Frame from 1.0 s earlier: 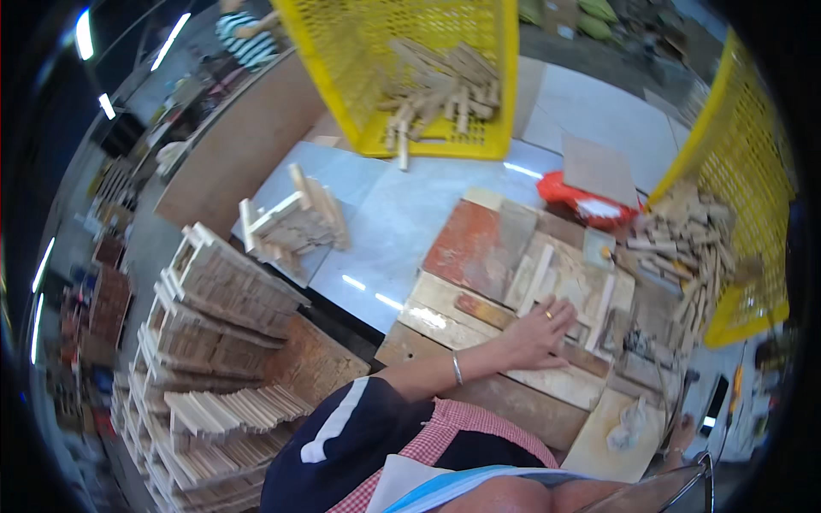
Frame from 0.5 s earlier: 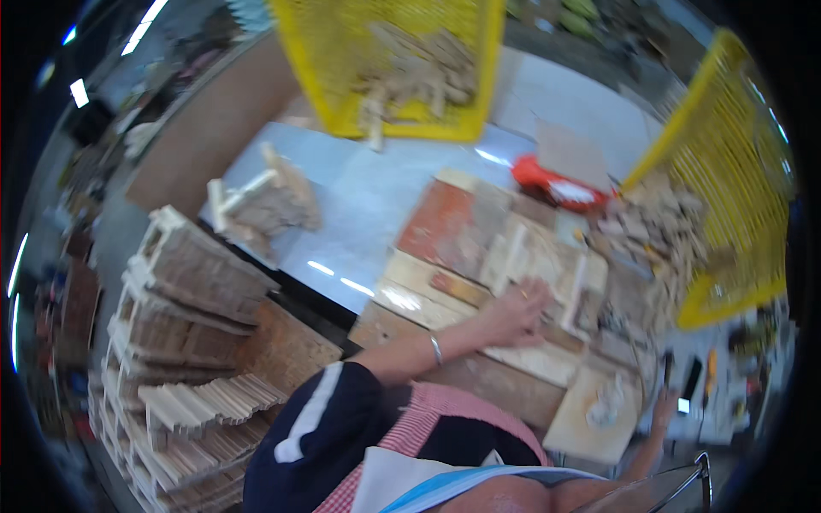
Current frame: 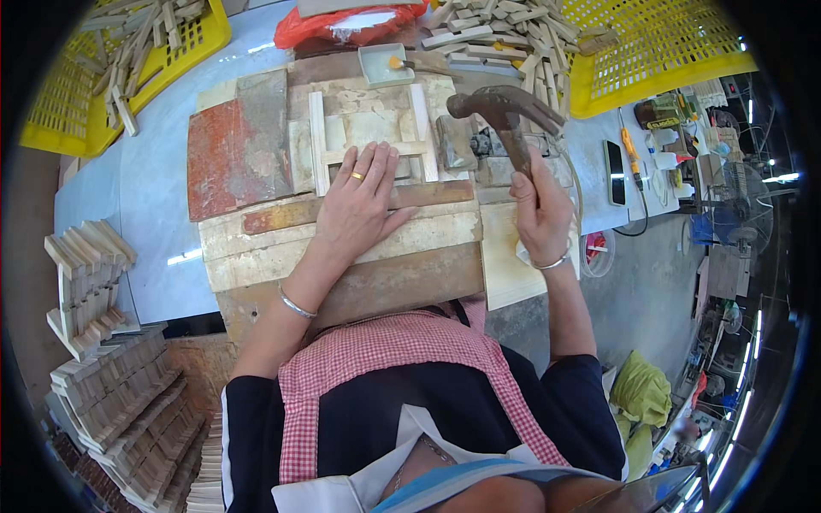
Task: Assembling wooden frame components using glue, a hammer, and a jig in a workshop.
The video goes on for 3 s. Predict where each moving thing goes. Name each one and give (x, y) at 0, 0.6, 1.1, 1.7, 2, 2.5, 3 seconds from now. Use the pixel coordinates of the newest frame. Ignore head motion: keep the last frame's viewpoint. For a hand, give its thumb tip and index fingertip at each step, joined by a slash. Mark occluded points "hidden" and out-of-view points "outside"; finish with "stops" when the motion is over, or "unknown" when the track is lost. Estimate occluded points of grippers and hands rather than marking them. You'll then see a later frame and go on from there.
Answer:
claw hammer: (505, 123) (436, 132) (437, 114) (598, 163) (582, 162) (577, 161) hidden
H-shaped wooden frame: (373, 149) (373, 149) (373, 149) (378, 147) (240, 135) (63, 284) (60, 276)
left hand: (413, 208)/(393, 151) (416, 208)/(397, 155) (418, 211)/(398, 159) (396, 159)/(390, 143) (289, 138)/(263, 116) (70, 275)/(63, 276) (61, 261)/(53, 258)
right hand: (511, 179)/(519, 148) (456, 176)/(455, 142) (459, 164)/(461, 131) (597, 186)/(605, 174) (583, 189)/(588, 174) (581, 181)/(584, 170) (572, 122)/(573, 105)

